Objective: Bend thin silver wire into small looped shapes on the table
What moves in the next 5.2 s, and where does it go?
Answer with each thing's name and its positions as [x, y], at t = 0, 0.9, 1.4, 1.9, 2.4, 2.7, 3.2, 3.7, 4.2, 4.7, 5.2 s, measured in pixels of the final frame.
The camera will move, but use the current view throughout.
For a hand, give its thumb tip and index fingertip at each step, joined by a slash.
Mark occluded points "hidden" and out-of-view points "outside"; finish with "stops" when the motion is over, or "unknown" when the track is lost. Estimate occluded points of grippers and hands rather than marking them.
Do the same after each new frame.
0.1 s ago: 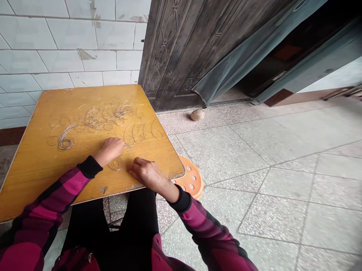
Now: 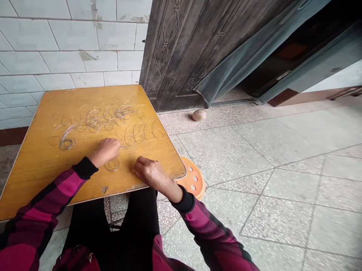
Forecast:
bunch of curled silver wires: [113, 161] [66, 137] [67, 141] stops
small bunch of curled silver wires: [144, 133] [144, 133] [143, 134] [138, 135] [137, 135] [133, 136] [133, 137] [125, 137] [106, 153] [89, 149] [87, 148]
left hand: [116, 150]/[116, 149] [67, 132]/[65, 134] [90, 152]/[89, 154] [91, 153]/[91, 156] [92, 155]/[92, 158] [92, 156]/[92, 159] [93, 156]/[92, 161] [93, 157]/[93, 160] [100, 157]/[104, 156] [91, 150]/[91, 153] [91, 150]/[91, 153]
right hand: [134, 169]/[138, 170] [145, 156]/[144, 156] [161, 136]/[161, 136] [152, 138]/[152, 138] [150, 137]/[149, 138] [142, 141]/[142, 142] [143, 139]/[143, 140] [130, 144]/[131, 145] [115, 156]/[115, 154] [106, 135]/[107, 130] [113, 111]/[118, 109]

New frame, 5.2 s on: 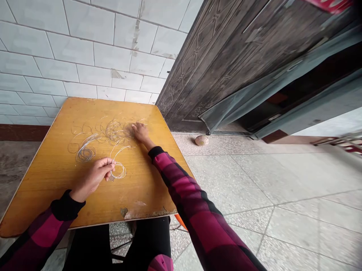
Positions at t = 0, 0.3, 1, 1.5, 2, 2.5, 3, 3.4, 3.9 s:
small bunch of curled silver wires: [118, 164] [117, 167] [118, 166] [114, 160] [96, 152] [90, 154] hidden hidden hidden
loose pile of bent wire shapes: [123, 132] [108, 136] stops
left hand: [116, 165]/[114, 168] [117, 166]/[115, 170] [117, 168]/[115, 172] [112, 160]/[112, 159] [93, 151]/[95, 148] [87, 147]/[87, 150] [96, 150]/[93, 153] [99, 152]/[97, 155] [101, 153]/[101, 154]
right hand: [133, 125]/[136, 124] [110, 127]/[114, 125] [134, 148]/[133, 148] [119, 166]/[119, 166] [120, 170]/[120, 168] [120, 170]/[119, 169] [110, 174]/[110, 169] [104, 161]/[105, 164] [100, 156]/[102, 158]

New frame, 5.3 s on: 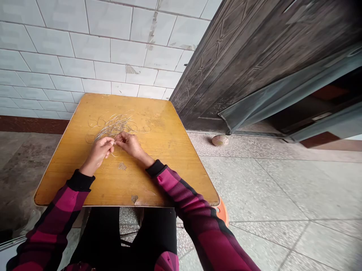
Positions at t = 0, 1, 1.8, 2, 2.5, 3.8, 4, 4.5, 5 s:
single thin silver wire: [115, 148] [126, 158] [130, 157] [132, 156] [135, 159] [126, 171] [126, 171] [129, 167] [135, 164]
left hand: [115, 142]/[114, 143] [126, 152]/[126, 155] [127, 154]/[129, 156] [128, 155]/[130, 156] [132, 162]/[134, 162] [132, 167]/[125, 172] [131, 166]/[129, 170] [131, 160]/[129, 166] [130, 159]/[130, 161]
right hand: [113, 142]/[116, 141] [128, 154]/[127, 157] [140, 149]/[136, 148] [144, 147]/[140, 147] [147, 145]/[143, 147] [140, 164]/[130, 159] [140, 164]/[132, 161] [139, 156]/[136, 156] [136, 154]/[133, 156]

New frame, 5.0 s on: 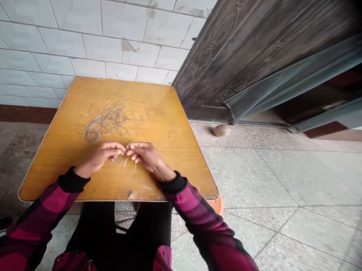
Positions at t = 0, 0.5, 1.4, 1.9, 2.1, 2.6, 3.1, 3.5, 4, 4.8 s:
single thin silver wire: [128, 157] [128, 160] [117, 153] [121, 156] [121, 154] [124, 150] [126, 151] [129, 149] [125, 145] [125, 145]
left hand: [122, 151]/[124, 153] [126, 150]/[122, 157] [114, 142]/[112, 147] [119, 144]/[116, 147] [119, 144]/[116, 147] [122, 147]/[120, 152] [123, 147]/[123, 150] [122, 144]/[122, 146] [123, 146]/[122, 151] [120, 145]/[118, 148]
right hand: [130, 146]/[127, 148] [122, 154]/[122, 159] [118, 171]/[119, 152] [123, 158]/[124, 161] [122, 157]/[122, 158] [126, 150]/[127, 160] [128, 147]/[128, 156] [132, 144]/[130, 147] [135, 141]/[133, 140] [130, 147]/[128, 146]

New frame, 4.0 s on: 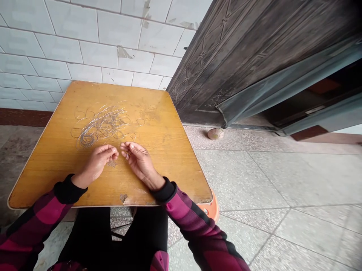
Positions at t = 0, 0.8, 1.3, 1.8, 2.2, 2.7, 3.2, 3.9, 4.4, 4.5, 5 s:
single thin silver wire: [120, 148] [120, 149] [123, 151] [123, 144] [119, 146] [118, 148] [118, 154] [124, 159] [122, 156] [119, 153] [119, 154]
left hand: [118, 149]/[117, 154] [115, 148]/[113, 151] [116, 151]/[115, 155] [112, 145]/[114, 145] [114, 147]/[115, 148] [115, 149]/[115, 153] [121, 154]/[119, 161] [126, 165]/[126, 172] [123, 160]/[123, 165] [120, 155]/[119, 161] [123, 159]/[122, 164]
right hand: [130, 145]/[128, 144] [124, 151]/[122, 149] [132, 149]/[128, 150] [132, 145]/[130, 143] [125, 152]/[123, 148] [127, 152]/[124, 150] [129, 156]/[132, 164] [127, 165]/[134, 169] [127, 157]/[127, 163] [129, 156]/[126, 158] [124, 155]/[122, 158]

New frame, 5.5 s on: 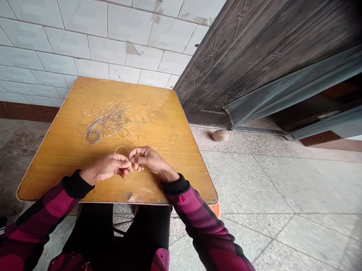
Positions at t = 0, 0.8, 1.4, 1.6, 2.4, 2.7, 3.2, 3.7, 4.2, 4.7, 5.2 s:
single thin silver wire: [128, 157] [129, 152] [129, 154] [129, 156] [127, 155] [130, 152] [135, 147] [132, 151] [131, 151] [131, 152] [132, 155]
left hand: [133, 164]/[132, 170] [124, 160]/[124, 156] [124, 157]/[126, 160] [125, 157]/[127, 160] [123, 157]/[123, 163] [123, 155]/[127, 155] [132, 161]/[130, 160] [128, 155]/[127, 161] [129, 154]/[126, 159] [128, 154]/[124, 160] [127, 151]/[127, 154]
right hand: [130, 160]/[130, 160] [133, 159]/[134, 159] [132, 160]/[133, 159] [130, 161]/[131, 161] [125, 159]/[127, 162] [129, 156]/[130, 157] [136, 147]/[136, 149] [133, 150]/[133, 153] [132, 151]/[132, 153] [130, 152]/[131, 154] [131, 157]/[132, 159]

